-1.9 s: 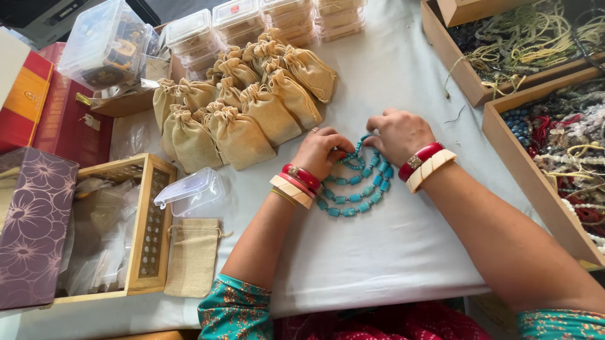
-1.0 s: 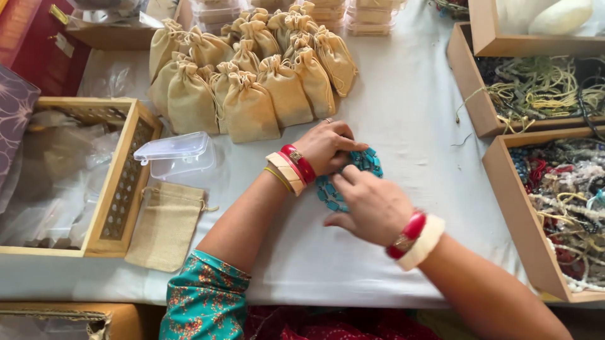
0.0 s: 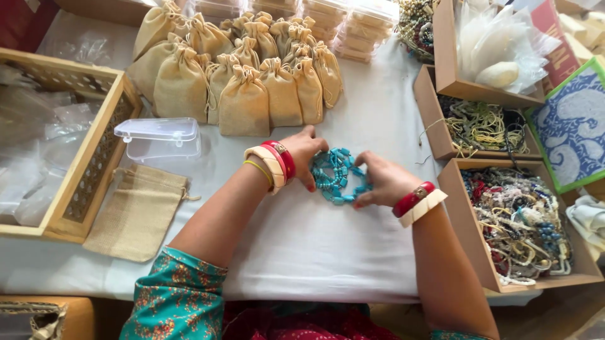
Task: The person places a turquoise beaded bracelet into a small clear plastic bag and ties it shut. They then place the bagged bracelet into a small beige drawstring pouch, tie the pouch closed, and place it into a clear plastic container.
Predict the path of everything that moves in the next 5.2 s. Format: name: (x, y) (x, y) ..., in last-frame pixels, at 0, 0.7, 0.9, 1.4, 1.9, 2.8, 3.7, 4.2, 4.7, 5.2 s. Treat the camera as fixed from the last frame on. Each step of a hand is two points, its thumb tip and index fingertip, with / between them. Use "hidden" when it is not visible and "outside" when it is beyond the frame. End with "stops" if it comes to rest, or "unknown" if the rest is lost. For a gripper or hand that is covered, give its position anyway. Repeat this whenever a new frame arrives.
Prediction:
turquoise beaded bracelet: (338, 176) (324, 177) (328, 178) (333, 178) (342, 178) (353, 157) (375, 159) (334, 185) (322, 157) (325, 155)
left hand: (309, 192)/(326, 151) (305, 177)/(317, 148) (303, 177)/(320, 144) (305, 180)/(315, 162) (335, 150)/(335, 142) (346, 138)/(350, 122) (354, 178)/(353, 186) (319, 135)/(358, 153) (315, 137)/(321, 139) (363, 159)/(329, 136)
right hand: (358, 208)/(358, 166) (318, 208)/(324, 146) (330, 188)/(335, 134) (435, 128)/(396, 102) (369, 156)/(337, 126) (349, 167)/(352, 161) (396, 138)/(395, 132) (343, 191)/(328, 174) (386, 152)/(370, 122) (363, 150)/(332, 133)

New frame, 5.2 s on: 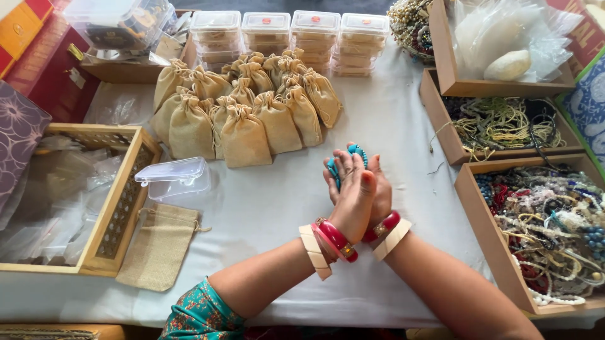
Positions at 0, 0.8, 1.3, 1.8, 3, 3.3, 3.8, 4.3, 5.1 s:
turquoise beaded bracelet: (344, 165) (358, 165) (368, 164) hidden (370, 159) (368, 163) (369, 160) (372, 147) (379, 160)
small clear plastic bag: hidden hidden hidden hidden hidden (477, 21) outside (353, 131) (305, 185)
left hand: (381, 165)/(348, 146) (361, 148)/(351, 117) (477, 61)/(480, 51) (476, 44)/(468, 40) outside/(465, 21) (488, 21)/(478, 15) outside (329, 116)/(332, 117) (329, 213)/(323, 210)
right hand: (380, 156)/(349, 143) (394, 151)/(357, 138) (399, 144)/(366, 130) (400, 143)/(372, 128) (396, 141)/(366, 129) (393, 140)/(366, 132) (395, 139)/(366, 128) (408, 132)/(372, 123) (416, 140)/(377, 133)

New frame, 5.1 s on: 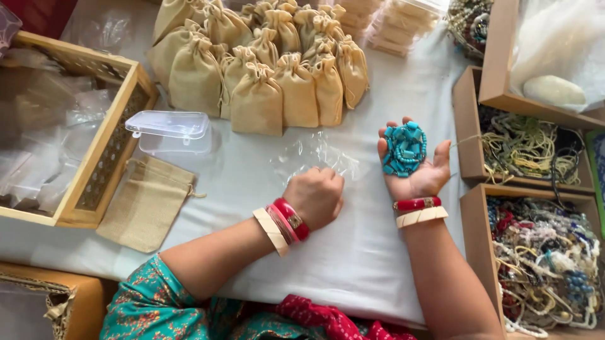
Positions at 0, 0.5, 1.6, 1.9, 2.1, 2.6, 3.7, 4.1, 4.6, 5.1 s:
turquoise beaded bracelet: (404, 148) (389, 150) (394, 146) (382, 162) (361, 170) (361, 160) (351, 191) (339, 164) (333, 182) (333, 157)
small clear plastic bag: (317, 161) (315, 142) (332, 142) (315, 134) (317, 138) (317, 138) (328, 183) (346, 157) (334, 165) (338, 140)
left hand: (338, 197)/(332, 193) (339, 161)/(338, 159) (335, 168)/(334, 171) (345, 160)/(328, 159) (339, 142)/(331, 152) (344, 153)/(341, 150) (347, 161)/(348, 157) (343, 136)/(351, 136) (323, 106)/(345, 120) (324, 117)/(338, 121)
right hand: (453, 137)/(408, 117) (436, 136)/(389, 114) (436, 128)/(392, 113) (414, 138)/(372, 127) (381, 144)/(347, 139) (382, 152)/(357, 140) (358, 189)/(345, 174) (376, 175)/(373, 150) (366, 160)/(361, 160) (369, 154)/(365, 146)

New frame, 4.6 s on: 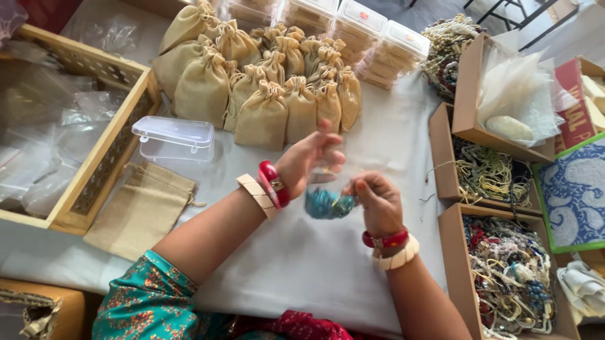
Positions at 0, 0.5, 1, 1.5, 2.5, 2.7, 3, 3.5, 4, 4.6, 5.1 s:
turquoise beaded bracelet: (328, 203) (329, 179) (338, 168) (353, 175) (340, 178) (345, 181) (347, 184) (356, 191) (358, 184) (356, 187) (359, 193)
small clear plastic bag: (330, 187) (335, 164) (339, 151) (355, 158) (344, 164) (352, 168) (349, 179) (359, 185) stops
left hand: (330, 132)/(347, 146) (325, 142)/(336, 147) (308, 131)/(324, 136) (339, 161)/(346, 157) (326, 146)/(325, 141) (342, 166)/(337, 146) (346, 189)/(341, 153) (352, 187)/(353, 176) (351, 176)/(356, 175) (356, 168)/(350, 159) (362, 180)/(346, 155)
right hand: (360, 184)/(355, 184) (363, 179)/(358, 172) (382, 169)/(377, 163) (375, 174)/(365, 160) (383, 175)/(384, 166) (377, 176)/(380, 157) (378, 178)/(378, 172) (380, 187)/(376, 166) (380, 179)/(381, 165) (382, 177)/(373, 177) (384, 175)/(372, 170)

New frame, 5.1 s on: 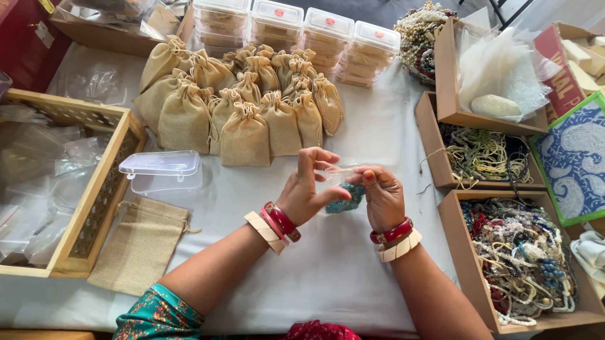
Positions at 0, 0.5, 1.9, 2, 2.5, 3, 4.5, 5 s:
turquoise beaded bracelet: (346, 196) (344, 190) (340, 192) (336, 188) (333, 186) (320, 189) (342, 192) (342, 192)
small clear plastic bag: (346, 186) (345, 185) (340, 188) (336, 185) (333, 185) (320, 185) (342, 192) (342, 192)
beige drawstring pouch: (139, 245) (139, 245) (139, 245) (139, 245) (139, 245) (139, 245) (139, 245) (178, 246)
left hand: (344, 183)/(326, 161) (346, 188)/(341, 175) (334, 185)/(329, 167) (327, 176)/(321, 162) (323, 178)/(321, 161) (308, 175)/(309, 154) unknown
right hand: (370, 175)/(358, 171) (356, 184)/(353, 178) (345, 195)/(346, 175) (351, 186)/(346, 167) (341, 197)/(355, 160) (320, 226)/(325, 171) (403, 160)/(377, 151) (373, 166)/(367, 161)

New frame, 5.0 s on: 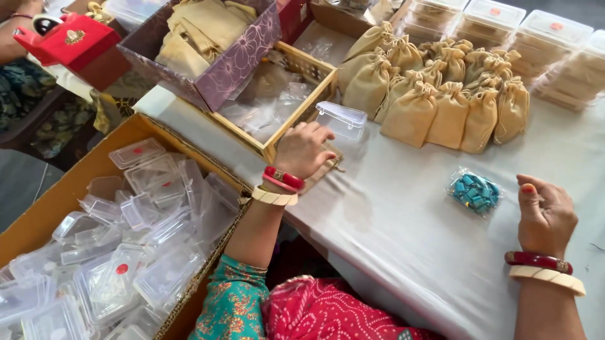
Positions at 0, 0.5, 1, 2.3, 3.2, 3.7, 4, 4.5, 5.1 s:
turquoise beaded bracelet: (475, 192) (475, 192) (475, 192) (471, 194) (475, 199) (470, 198) (472, 194) (472, 205) (475, 211)
small clear plastic bag: (475, 192) (475, 192) (475, 192) (471, 194) (469, 208) (462, 204) (468, 200) (471, 205) (474, 211)
beige drawstring pouch: (320, 164) (315, 152) (352, 175) (374, 149) stops
left hand: (340, 160)/(335, 139) (341, 165)/(335, 154) (378, 179)/(352, 165) (447, 218)/(474, 174) (445, 223)/(456, 220) (446, 225)/(456, 212) (444, 235)/(444, 220) (466, 213)/(465, 196) (472, 198)/(466, 188)
right hand: (527, 186)/(524, 183) (505, 189)/(510, 187) (494, 192)/(505, 181) (472, 211)/(481, 184) (463, 243)/(468, 218) (466, 231)/(468, 226) (476, 221)/(479, 215) (487, 215)/(488, 213) (483, 217)/(492, 209)

